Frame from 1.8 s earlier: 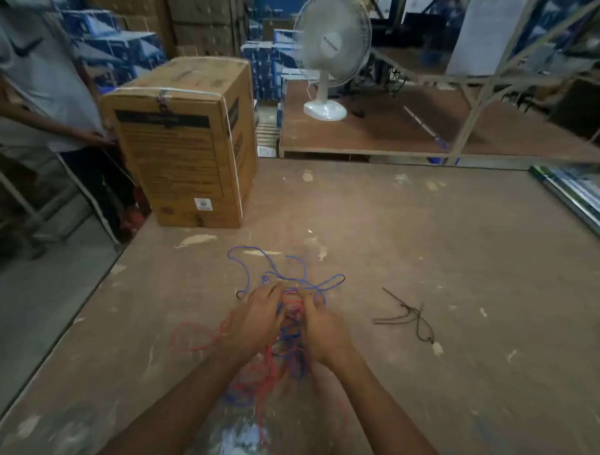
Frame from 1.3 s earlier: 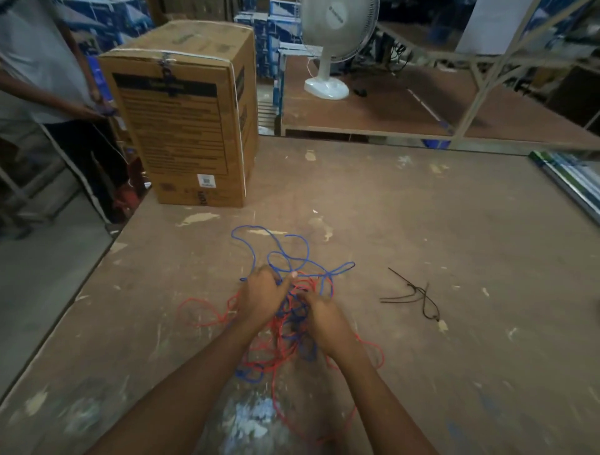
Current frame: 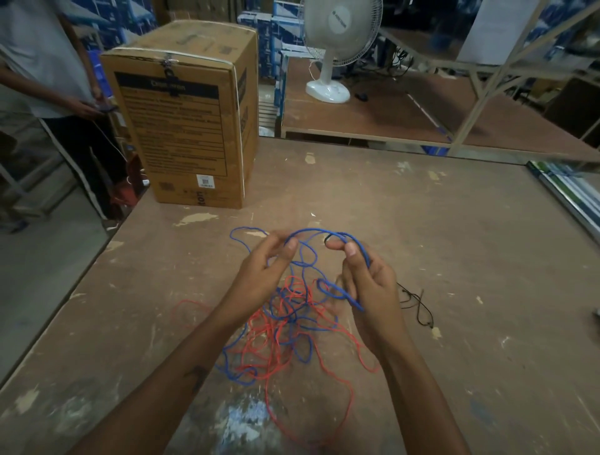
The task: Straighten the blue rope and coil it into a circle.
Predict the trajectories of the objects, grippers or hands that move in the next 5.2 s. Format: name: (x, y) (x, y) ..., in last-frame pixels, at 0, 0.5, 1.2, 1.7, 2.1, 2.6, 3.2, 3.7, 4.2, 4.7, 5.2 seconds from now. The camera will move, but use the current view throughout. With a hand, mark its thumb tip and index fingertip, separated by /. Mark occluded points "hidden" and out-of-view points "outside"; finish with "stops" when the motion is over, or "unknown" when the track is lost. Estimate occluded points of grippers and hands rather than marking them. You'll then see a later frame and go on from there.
blue rope: (321, 263) (357, 281) (342, 270) (361, 281) (354, 269) (340, 273) (349, 271) (352, 268) (378, 278) (391, 329) (397, 361)
left hand: (296, 241)/(300, 237) (323, 243)/(310, 240) (285, 265)/(287, 272) (359, 212)/(375, 228) (348, 198)/(335, 200) (316, 270)/(321, 266) (354, 174)/(356, 183) (310, 188)/(315, 191) (336, 275)/(343, 297) (396, 392)/(376, 347) (391, 376)/(373, 371)
right hand: (351, 243)/(329, 245) (378, 243)/(354, 266) (421, 232)/(395, 261) (343, 305)/(339, 269) (332, 250)/(321, 255) (346, 197)/(329, 203) (351, 282)/(332, 275) (369, 305)/(365, 303) (406, 273)/(396, 270) (415, 297)/(399, 296) (424, 328)/(402, 331)

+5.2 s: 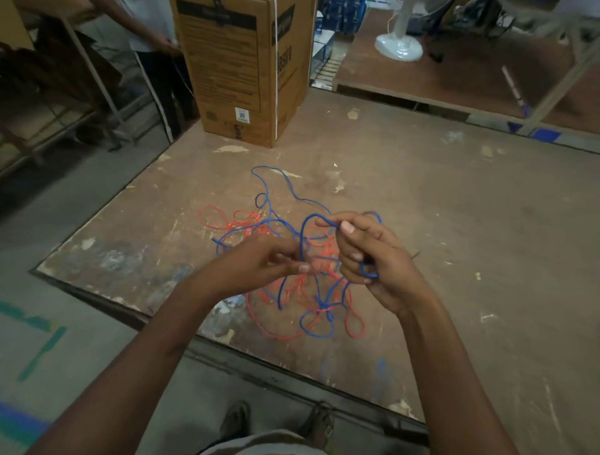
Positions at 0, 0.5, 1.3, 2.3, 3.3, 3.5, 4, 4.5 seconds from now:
blue rope: (317, 251) (302, 252) (276, 264) (305, 244) (308, 313) (306, 336) (295, 297) (292, 318)
left hand: (311, 263)/(306, 264) (268, 231)/(281, 235) (220, 276)/(234, 293) (302, 219)/(271, 215) (281, 300)/(295, 218) (297, 249)/(307, 232) (323, 249)/(321, 231) (308, 269)/(308, 226)
right hand: (341, 226)/(320, 222) (317, 275)/(325, 254) (356, 228)/(331, 231) (332, 289)/(328, 263) (289, 275)/(281, 246) (288, 300)/(285, 244) (309, 291)/(326, 265) (308, 291)/(301, 287)

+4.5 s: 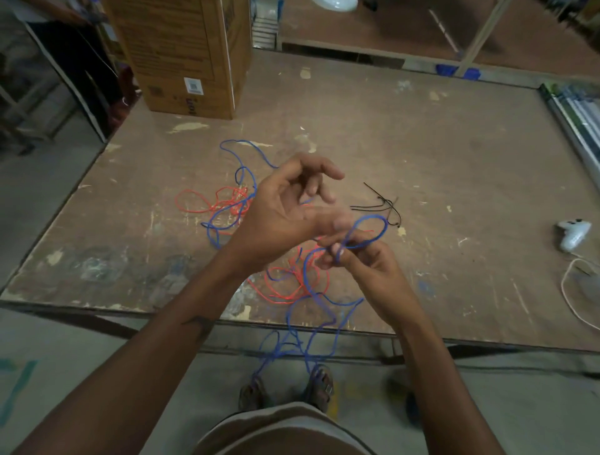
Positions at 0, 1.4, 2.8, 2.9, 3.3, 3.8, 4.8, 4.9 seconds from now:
blue rope: (323, 272) (374, 227) (375, 206) (374, 202) (360, 205) (343, 218) (358, 202) (360, 203)
left hand: (345, 218)/(338, 177) (326, 196)/(309, 201) (382, 204)/(387, 225) (383, 207)/(398, 215) (368, 203)/(376, 193) (336, 207)/(324, 226) (362, 176)/(385, 179) (363, 178)/(384, 188)
right hand: (333, 245)/(325, 242) (386, 208)/(363, 211) (366, 212)/(364, 225) (366, 219)/(361, 227) (349, 237)/(345, 246) (372, 221)/(364, 218) (344, 231)/(333, 234) (354, 224)/(344, 231)

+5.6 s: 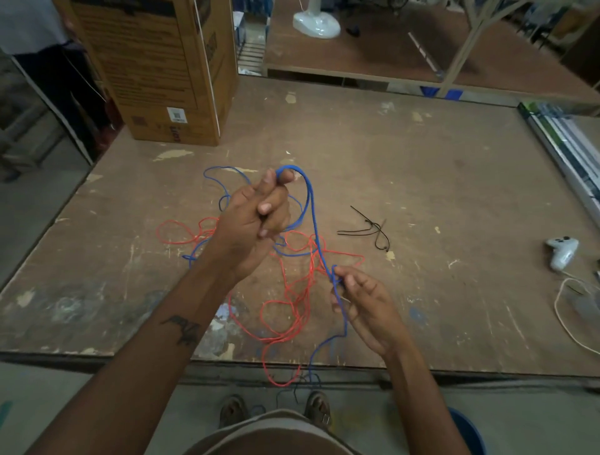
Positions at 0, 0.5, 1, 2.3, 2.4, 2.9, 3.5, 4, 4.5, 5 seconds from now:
blue rope: (305, 206) (312, 226) (321, 247) (324, 250) (324, 255) (316, 240) (288, 215) (333, 246) (304, 209) (338, 264)
left hand: (275, 173)/(299, 181) (302, 209)/(323, 216) (323, 253)/(334, 241) (309, 248)/(304, 264) (311, 260)/(311, 276) (314, 235)/(340, 228) (296, 221)/(296, 221) (320, 243)/(347, 240) (309, 217)/(314, 210) (326, 258)/(355, 279)
right hand: (347, 276)/(329, 269) (335, 260)/(325, 267) (318, 273)/(311, 286) (369, 226)/(356, 227) (365, 217)/(356, 219) (324, 264)/(315, 256) (330, 283)/(314, 280) (335, 238)/(325, 237) (324, 289)/(315, 290) (359, 234)/(354, 233)

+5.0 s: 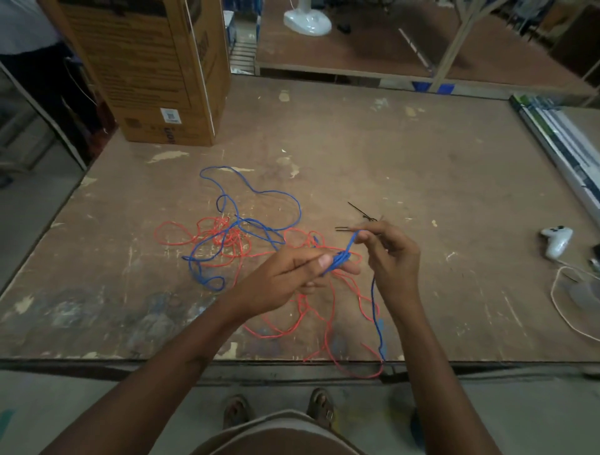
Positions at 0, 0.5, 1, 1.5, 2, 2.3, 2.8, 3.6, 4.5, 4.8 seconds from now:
blue rope: (339, 259) (298, 196) (332, 253) (302, 210) (328, 236) (319, 191) (327, 249) (304, 224) (301, 187) (303, 232)
left hand: (327, 252)/(357, 272) (303, 206)/(306, 217) (321, 247)/(352, 245) (308, 219)/(309, 221) (317, 224)/(339, 241) (321, 196)/(338, 197) (320, 236)/(341, 253) (309, 227)/(301, 241) (302, 195)/(318, 205) (304, 230)/(294, 248)
right hand: (358, 229)/(353, 227) (315, 288)/(305, 291) (335, 227)/(329, 224) (318, 271)/(308, 268) (334, 230)/(328, 230) (301, 277)/(287, 276) (350, 217)/(346, 222) (332, 251)/(323, 259) (290, 278)/(278, 280) (339, 250)/(329, 263)

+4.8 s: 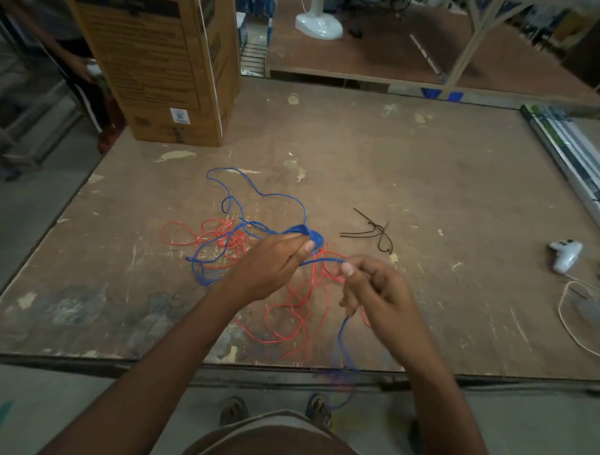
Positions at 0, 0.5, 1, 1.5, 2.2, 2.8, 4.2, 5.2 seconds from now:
blue rope: (307, 238) (334, 255) (325, 214) (330, 251) (319, 186) (282, 167) (276, 205) (299, 234)
left hand: (309, 236)/(298, 254) (318, 228)/(348, 259) (337, 224)/(326, 228) (331, 228)/(320, 261) (293, 157)/(343, 188) (299, 165)/(292, 169) (252, 171)/(282, 195) (289, 217)/(285, 243)
right hand: (344, 259)/(334, 272) (334, 271)/(324, 282) (332, 278)/(325, 272) (353, 231)/(353, 232) (339, 235)/(334, 249) (299, 254)/(310, 262) (300, 241)/(309, 225) (306, 231)/(284, 235)

